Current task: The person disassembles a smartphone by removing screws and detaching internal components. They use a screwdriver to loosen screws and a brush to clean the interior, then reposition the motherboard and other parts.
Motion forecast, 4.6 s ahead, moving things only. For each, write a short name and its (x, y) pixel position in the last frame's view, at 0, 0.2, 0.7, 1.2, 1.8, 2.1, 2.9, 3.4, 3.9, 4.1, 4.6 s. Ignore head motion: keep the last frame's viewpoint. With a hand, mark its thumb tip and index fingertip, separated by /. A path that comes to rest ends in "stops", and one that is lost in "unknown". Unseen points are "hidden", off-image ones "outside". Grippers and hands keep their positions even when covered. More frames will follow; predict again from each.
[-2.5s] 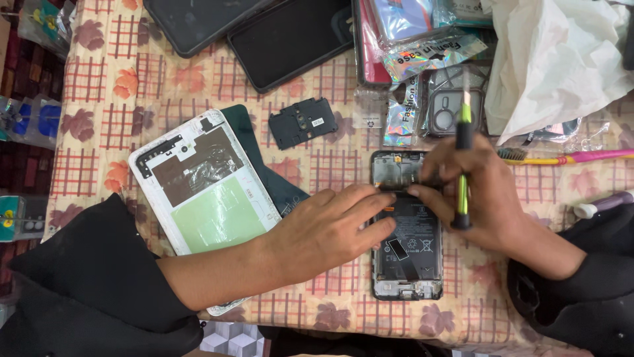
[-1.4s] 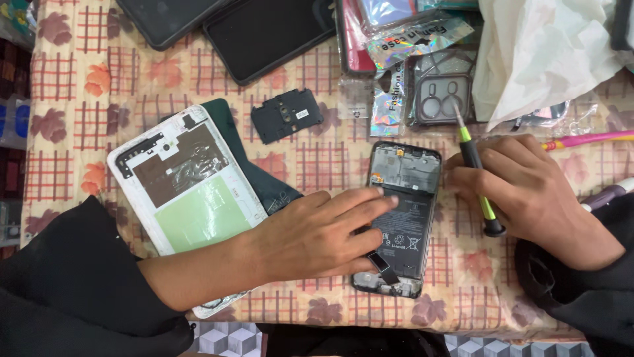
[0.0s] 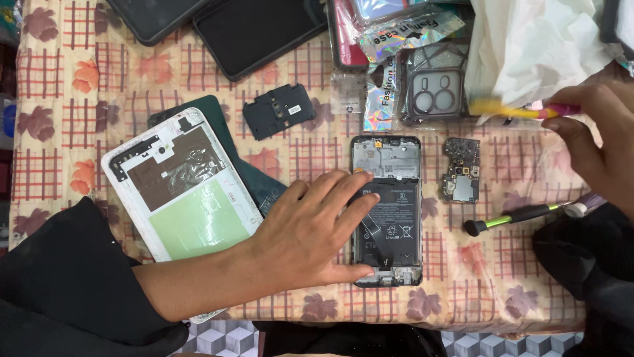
yellow and pink toothbrush: (550, 111) (484, 148) (435, 159) (421, 171) (452, 159) (459, 163) (482, 173) (476, 172) (460, 176) (471, 166) (434, 176)
left hand: (370, 276)/(365, 197) (370, 278)/(363, 197) (376, 274)/(361, 211) (374, 275)/(361, 212) (376, 285)/(357, 211) (374, 303)/(357, 207) (379, 295)/(361, 204) (379, 295)/(361, 204) (376, 295)/(362, 202) (376, 295)/(360, 203) (375, 297)/(358, 207)
right hand: (547, 122)/(555, 103) (502, 152)/(495, 143) (468, 184)/(449, 158) (460, 182)/(441, 165) (484, 172)/(473, 150) (488, 178)/(480, 163) (505, 168)/(496, 162) (504, 177)/(489, 165) (480, 188)/(465, 169) (476, 188)/(466, 176) (466, 198)/(446, 169)

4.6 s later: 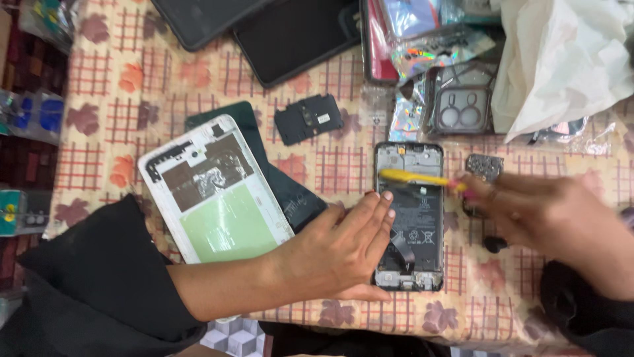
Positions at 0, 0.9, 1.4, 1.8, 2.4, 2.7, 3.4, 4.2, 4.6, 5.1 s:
yellow and pink toothbrush: (454, 184) (447, 192) (467, 185) (484, 171) (478, 165) (473, 186) (479, 234) (445, 251) (467, 242) (484, 249)
opened smartphone with exposed battery: (409, 216) (408, 217) (406, 216) (409, 215) (406, 208) (404, 207) (400, 201) (395, 199) stops
left hand: (390, 302)/(376, 212) (390, 300)/(379, 211) (383, 300)/(375, 210) (388, 297)/(379, 208) (390, 288)/(376, 203) (391, 284)/(373, 198) (378, 281)/(372, 197) (357, 255)/(369, 196) stops
right hand: (482, 209)/(464, 180) (466, 198)/(464, 199) (481, 181)/(478, 174) (501, 184)/(484, 169) (502, 173)/(478, 171) (499, 197)/(473, 191) (493, 232)/(483, 236) (476, 259)/(469, 241) (490, 258)/(477, 245) (506, 253)/(492, 246)

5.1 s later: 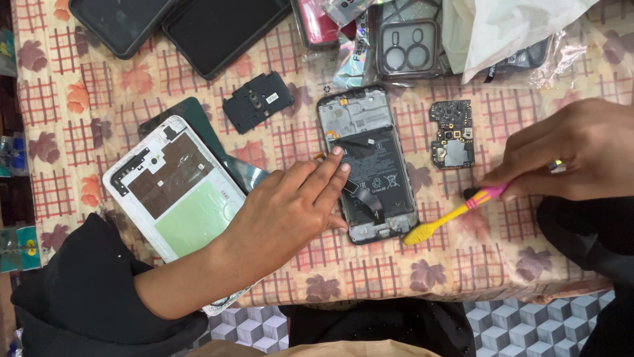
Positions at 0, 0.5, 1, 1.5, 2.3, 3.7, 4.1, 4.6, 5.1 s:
yellow and pink toothbrush: (475, 201) (462, 195) (476, 196) (490, 194) (487, 201) (586, 90) stops
phone motherboard: (452, 134) (452, 134) (452, 134) (452, 134) (452, 134) (452, 134) (468, 123) (359, 130) (361, 133)
opened smartphone with exposed battery: (368, 165) (367, 165) (366, 164) (366, 165) (367, 165) (367, 178) (369, 181) (371, 195) (372, 189)
left hand: (343, 228)/(339, 168) (348, 236)/(338, 169) (348, 234)/(338, 171) (347, 234)/(337, 171) (352, 241)/(336, 169) (355, 237)/(347, 177) (357, 241)/(347, 176) (361, 256)/(342, 199) (354, 231)/(340, 198)
right hand: (506, 199)/(490, 195) (498, 195)/(477, 183) (513, 192)/(495, 183) (525, 200)/(506, 184) (524, 202)/(504, 187) (489, 151)/(449, 126) (492, 110)/(495, 96) (380, 115)/(366, 104) (389, 113)/(370, 112)

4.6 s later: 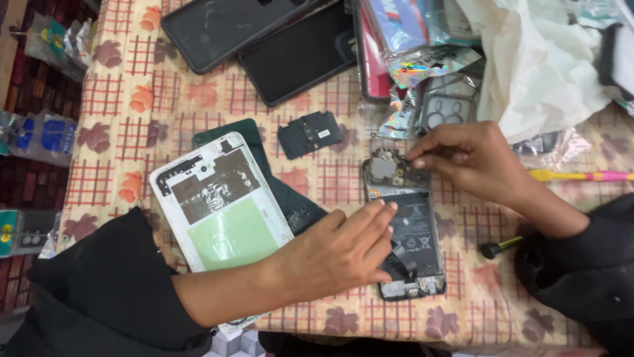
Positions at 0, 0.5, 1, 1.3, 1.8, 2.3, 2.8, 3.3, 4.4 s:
phone motherboard: (398, 171) (400, 172) (401, 173) (399, 174) (396, 175) (398, 176) (403, 184) stops
left hand: (387, 282)/(378, 227) (384, 258)/(376, 225) (384, 257)/(376, 227) (381, 253)/(376, 229) (377, 254)/(375, 232) (393, 263)/(386, 208) (388, 260)/(388, 201) (382, 254)/(391, 201) (381, 265)/(398, 209)
right hand: (418, 162)/(408, 151) (425, 162)/(411, 158) (425, 165)/(408, 160) (410, 180)/(404, 161) (410, 183)/(407, 164) (411, 193)/(403, 164) (418, 195)/(413, 174) (427, 222)/(431, 212) (426, 219)/(417, 203)

